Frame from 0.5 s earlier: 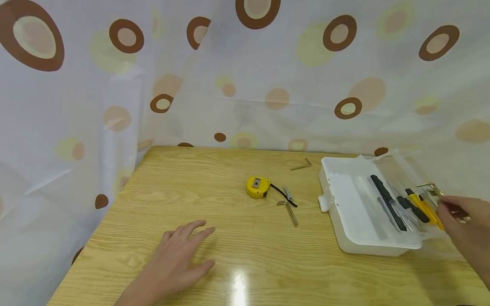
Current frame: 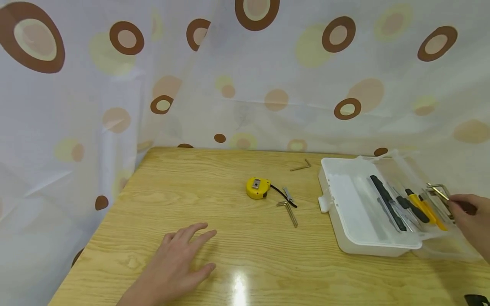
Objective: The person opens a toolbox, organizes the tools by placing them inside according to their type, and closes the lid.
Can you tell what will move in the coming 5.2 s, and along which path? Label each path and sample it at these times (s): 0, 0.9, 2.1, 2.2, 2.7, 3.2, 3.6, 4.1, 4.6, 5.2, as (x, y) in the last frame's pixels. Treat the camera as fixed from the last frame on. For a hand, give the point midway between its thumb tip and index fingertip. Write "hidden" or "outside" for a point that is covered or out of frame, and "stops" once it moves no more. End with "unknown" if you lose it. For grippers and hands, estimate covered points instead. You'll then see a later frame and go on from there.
brass hex key: (290, 213) (290, 213) (273, 240) (274, 238) (274, 230) (286, 239) (315, 251) (319, 252) (322, 239) (387, 198)
left hand: (223, 245) (282, 231) (272, 229) (272, 229) (271, 233) (289, 232) (312, 243) (317, 247) (304, 242) (242, 224)
right hand: (443, 196) (407, 216) (384, 223) (384, 223) (379, 226) (356, 241) (333, 258) (330, 265) (341, 254) (403, 212)

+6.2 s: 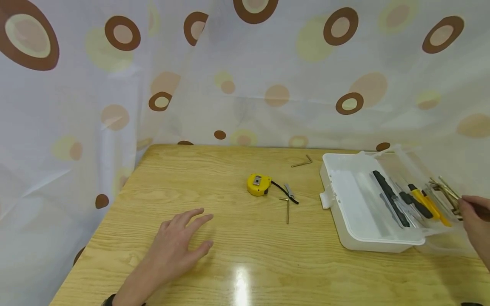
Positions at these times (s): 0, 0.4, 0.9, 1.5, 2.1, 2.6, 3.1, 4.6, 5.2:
brass hex key: (303, 163) (303, 163) (303, 163) (303, 163) (307, 171) (308, 169) (303, 239) (452, 186) (448, 190)
left hand: (220, 226) (243, 228) (285, 191) (298, 172) (304, 170) (300, 174) (285, 233) (224, 251) (225, 254)
right hand: (460, 193) (457, 197) (453, 195) (441, 200) (443, 201) (422, 204) (331, 251) (464, 195) (458, 201)

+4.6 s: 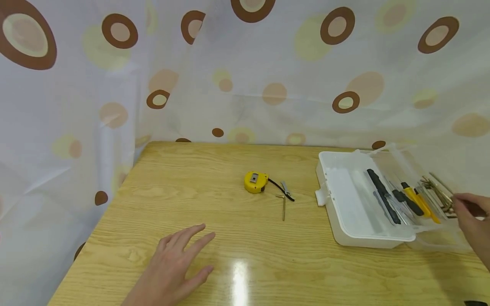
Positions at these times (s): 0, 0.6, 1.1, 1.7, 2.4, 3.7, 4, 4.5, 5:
brass hex key: (284, 207) (284, 207) (284, 207) (284, 207) (270, 224) (273, 239) (288, 256) (292, 263) (316, 235)
left hand: (221, 247) (223, 251) (248, 245) (287, 211) (266, 227) (262, 236) (271, 247) (281, 254) (277, 243)
right hand: (454, 194) (448, 200) (442, 194) (400, 215) (365, 224) (309, 257) (305, 257) (304, 270) (332, 246)

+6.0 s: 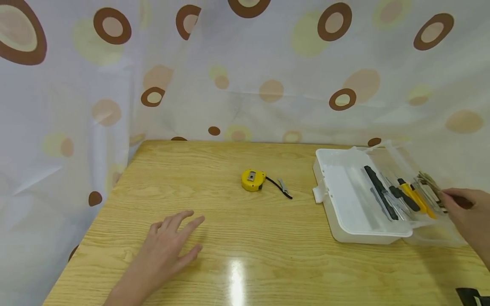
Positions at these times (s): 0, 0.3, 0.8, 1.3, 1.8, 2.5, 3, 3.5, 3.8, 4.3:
small silver wrench: (283, 186) (283, 186) (283, 186) (283, 186) (283, 186) (291, 188) (296, 189) (329, 207) (332, 212) (330, 213)
left hand: (211, 229) (215, 231) (224, 231) (258, 203) (291, 188) (289, 191) (300, 190) (322, 200) (328, 206) (327, 208)
right hand: (442, 190) (439, 191) (438, 194) (435, 194) (421, 203) (414, 207) (390, 209) (343, 218) (337, 220) (336, 220)

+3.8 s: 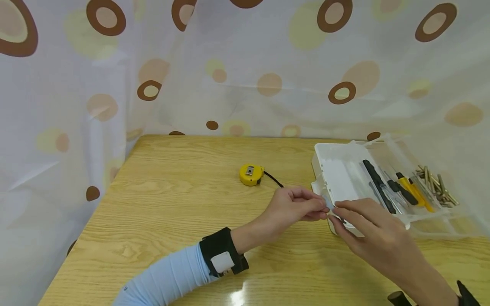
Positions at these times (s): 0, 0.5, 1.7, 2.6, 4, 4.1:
small silver wrench: (330, 207) (328, 209) (356, 203) (462, 172) hidden hidden
left hand: (327, 201) (325, 203) (206, 213) (206, 218) (208, 222) (211, 221)
right hand: (335, 215) (334, 216) (361, 211) (461, 174) unknown

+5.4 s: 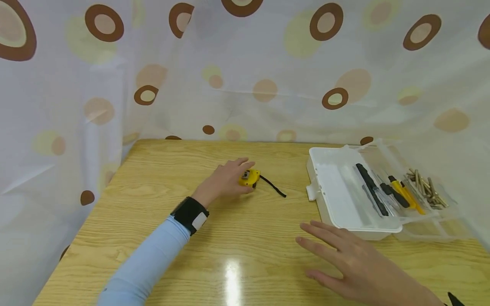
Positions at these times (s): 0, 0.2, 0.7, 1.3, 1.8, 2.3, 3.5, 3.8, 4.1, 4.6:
yellow tape measure: (250, 177) (250, 177) (248, 196) (258, 211) (283, 228) (293, 241) (300, 244) (308, 239) (324, 222) (375, 177)
left hand: (259, 176) (259, 178) (257, 196) (266, 212) (287, 227) (298, 237) (305, 240) (291, 230) (260, 219) (224, 218)
right hand: (304, 252) (303, 252) (306, 250) (303, 245) (303, 243) (302, 251) (292, 248) (302, 238) (316, 221) (367, 179)

